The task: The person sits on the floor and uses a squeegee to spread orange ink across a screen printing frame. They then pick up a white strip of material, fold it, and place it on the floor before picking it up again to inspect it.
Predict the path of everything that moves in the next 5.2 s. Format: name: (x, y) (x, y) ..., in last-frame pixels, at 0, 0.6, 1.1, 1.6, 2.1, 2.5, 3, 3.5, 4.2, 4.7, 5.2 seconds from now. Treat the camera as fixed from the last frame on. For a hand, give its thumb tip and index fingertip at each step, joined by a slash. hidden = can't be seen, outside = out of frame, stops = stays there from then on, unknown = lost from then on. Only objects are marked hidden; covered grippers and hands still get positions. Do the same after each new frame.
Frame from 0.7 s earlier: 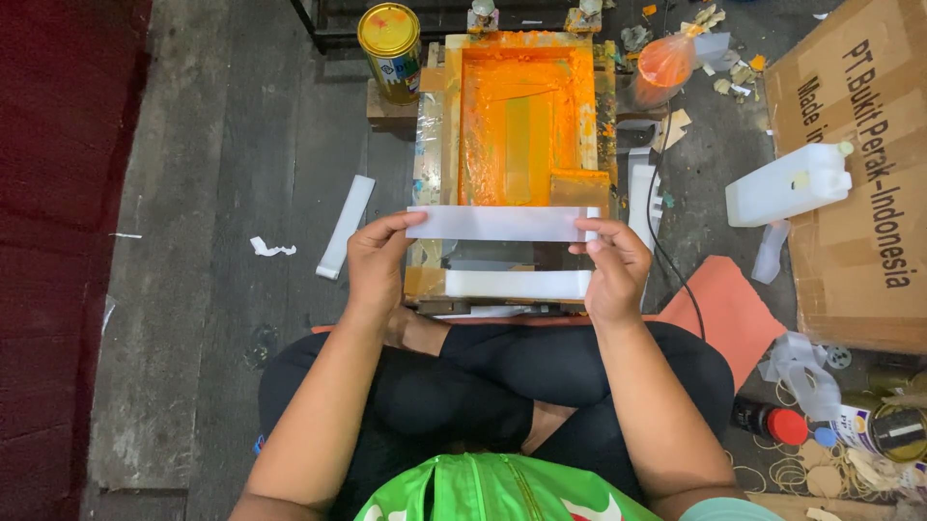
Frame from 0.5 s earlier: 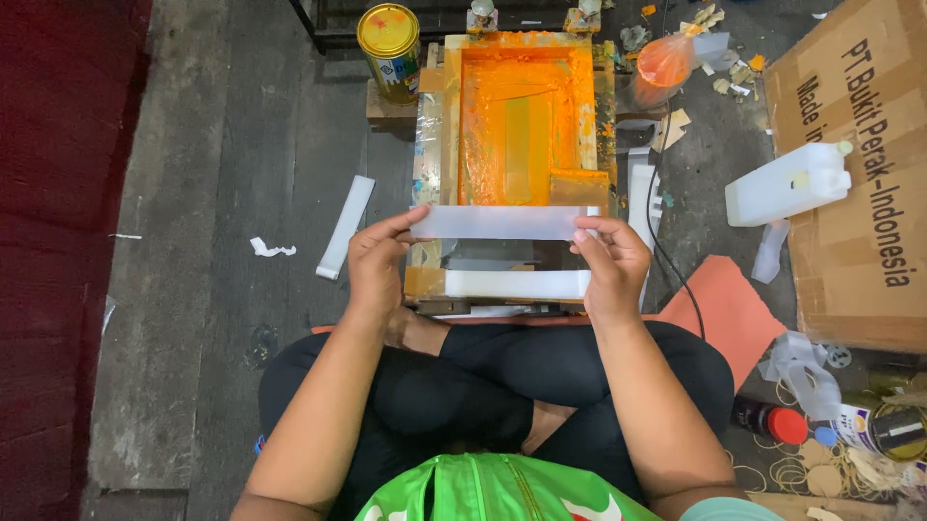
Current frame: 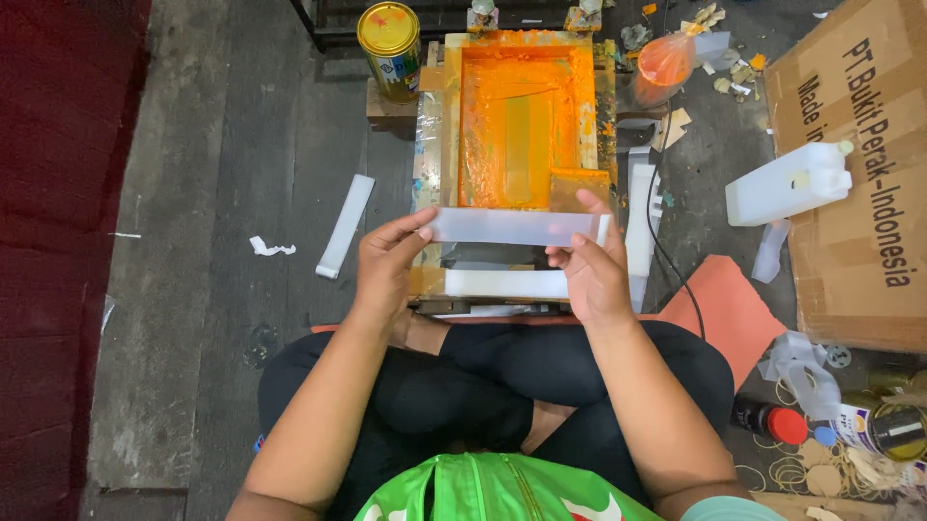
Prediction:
translucent white strip with a curled end: (519, 227) (579, 266) (584, 270) (568, 266) (528, 252) (505, 243) (486, 232) (489, 252) (446, 262) (447, 270) (451, 256)
left hand: (432, 234)/(428, 209) (498, 284)/(504, 250) (504, 283)/(507, 256) (489, 260)/(481, 245) (446, 236)/(439, 224) (427, 224)/(413, 219) (410, 219)/(389, 208) (441, 242)/(467, 217) (488, 262)/(492, 239) (498, 265)/(493, 295) (482, 252)/(468, 255)
right hand: (578, 237)/(581, 196) (534, 260)/(525, 229) (509, 268)/(503, 249) (521, 263)/(515, 238) (533, 253)/(529, 231) (540, 249)/(536, 226) (555, 241)/(546, 218) (547, 248)/(538, 226) (512, 268)/(503, 243) (502, 277)/(491, 251) (516, 263)/(509, 238)

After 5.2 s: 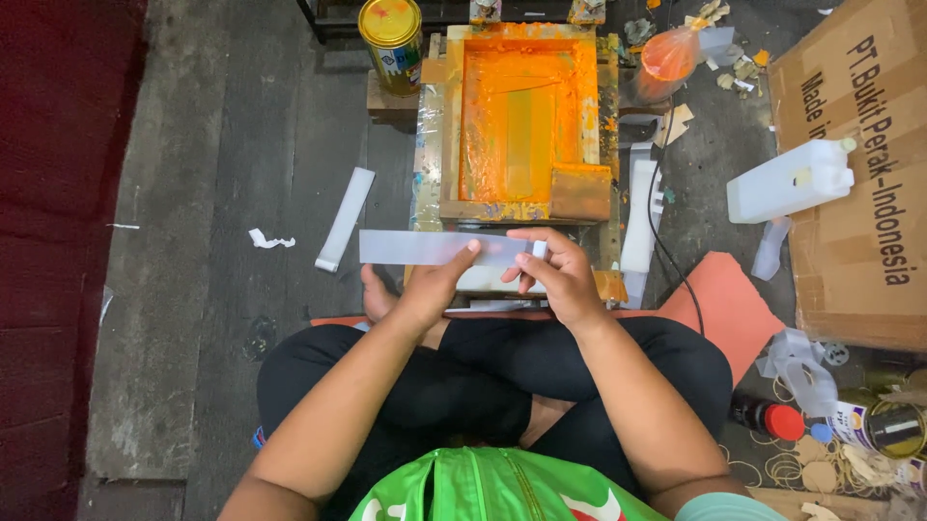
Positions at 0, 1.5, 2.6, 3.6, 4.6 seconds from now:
translucent white strip with a curled end: (452, 249) (496, 221) (477, 243) (485, 218) (494, 234)
left hand: (484, 245)/(470, 248) (422, 209)/(443, 220) (471, 235)/(474, 232) (478, 248)/(480, 227) (477, 253)/(485, 230)
right hand: (518, 257)/(511, 232) (565, 234)/(561, 212) (470, 307)/(469, 306) (488, 278)/(489, 270) (543, 221)/(543, 158)

